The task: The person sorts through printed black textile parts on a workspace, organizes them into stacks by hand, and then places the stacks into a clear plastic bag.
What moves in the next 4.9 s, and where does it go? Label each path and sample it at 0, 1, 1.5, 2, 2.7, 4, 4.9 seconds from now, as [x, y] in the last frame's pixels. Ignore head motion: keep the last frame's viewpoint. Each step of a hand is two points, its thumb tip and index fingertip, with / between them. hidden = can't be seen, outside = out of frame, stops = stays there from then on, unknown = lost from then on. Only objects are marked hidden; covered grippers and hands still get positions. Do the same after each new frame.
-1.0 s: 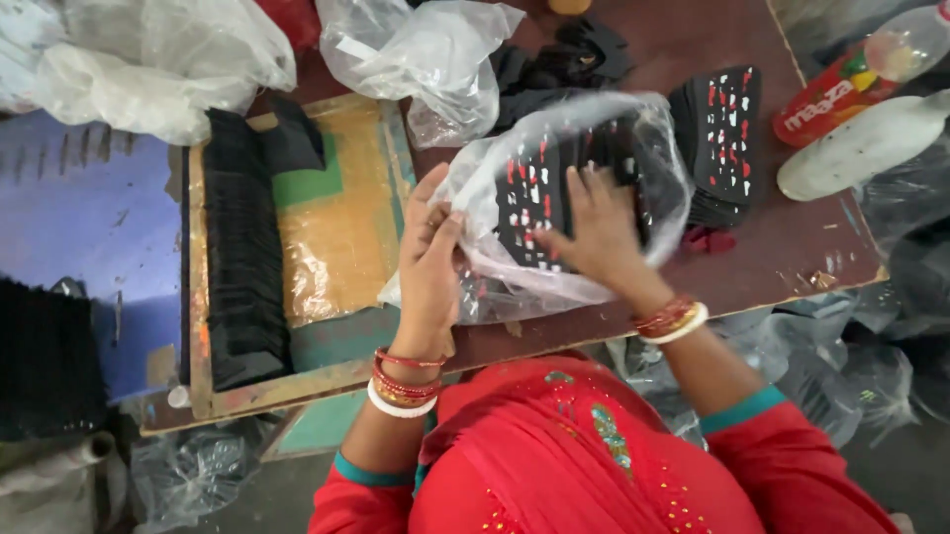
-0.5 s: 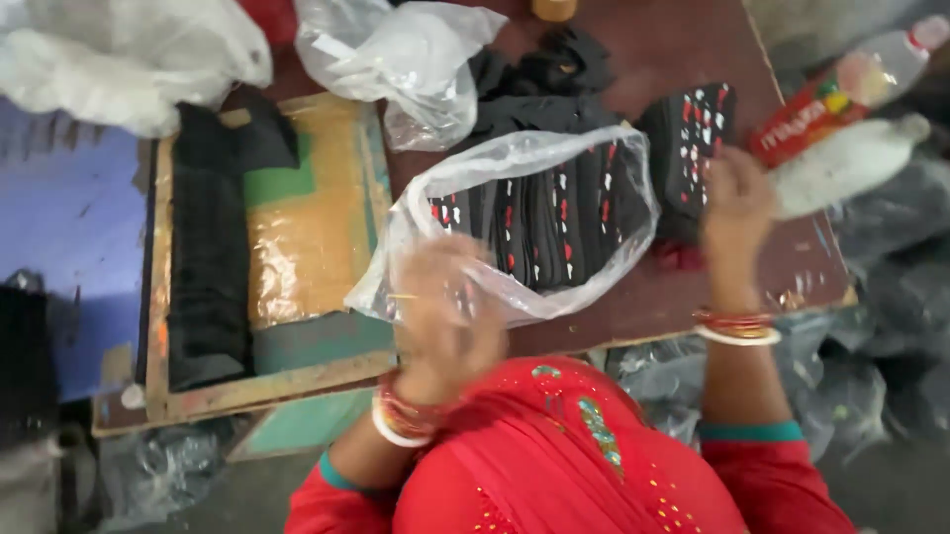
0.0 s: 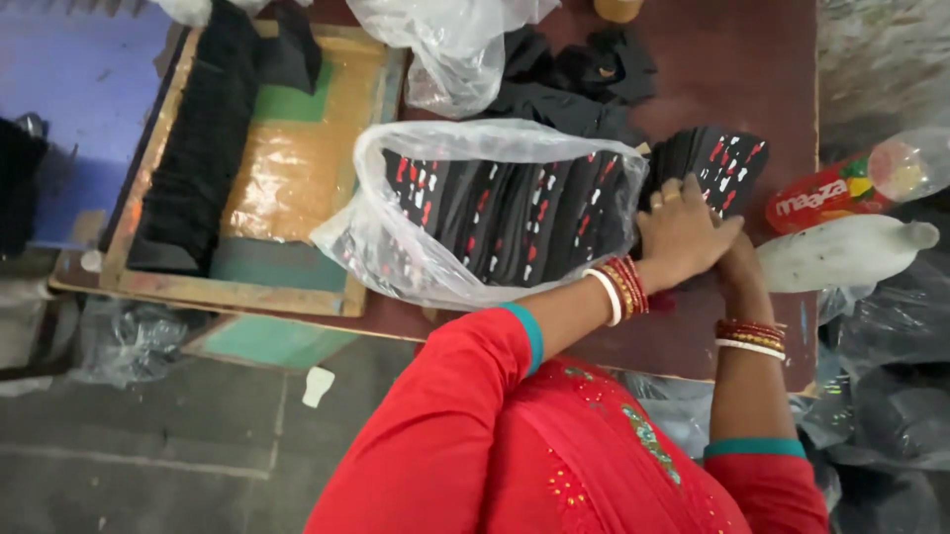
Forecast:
clear plastic bag: [487, 212] [487, 212] [478, 210] [498, 149] [588, 137] [512, 199] [516, 208]
stack of printed black textile pieces: [712, 178] [740, 209] [619, 257] [564, 165] [579, 160] [579, 160] hidden
stack of printed black textile pieces: hidden [674, 194] [674, 194] [674, 194] [705, 198] [774, 139] [598, 215]
left hand: [733, 222]/[680, 179] [717, 235]/[669, 160] [496, 141]/[491, 133] [514, 50]/[547, 6] [523, 162]/[529, 132] [501, 97]/[503, 117] [476, 116]/[485, 120]
right hand: [708, 219]/[693, 218] [710, 257]/[727, 230] [646, 261]/[636, 214] [504, 157]/[557, 104] [702, 196]/[715, 222] [758, 176]/[840, 151] [670, 151]/[674, 137]

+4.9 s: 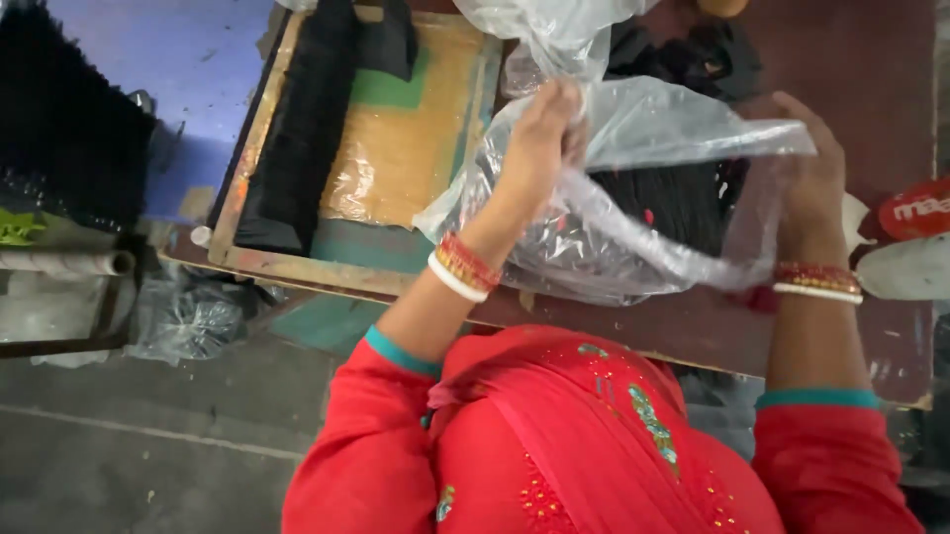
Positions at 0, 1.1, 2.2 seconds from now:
clear plastic bag: [616, 193] [559, 275] [564, 264]
left hand: [566, 93]/[575, 98] [510, 344]/[512, 347] [522, 330]/[521, 334]
right hand: [762, 133]/[764, 117] [639, 378]/[656, 379] [657, 359]/[660, 368]

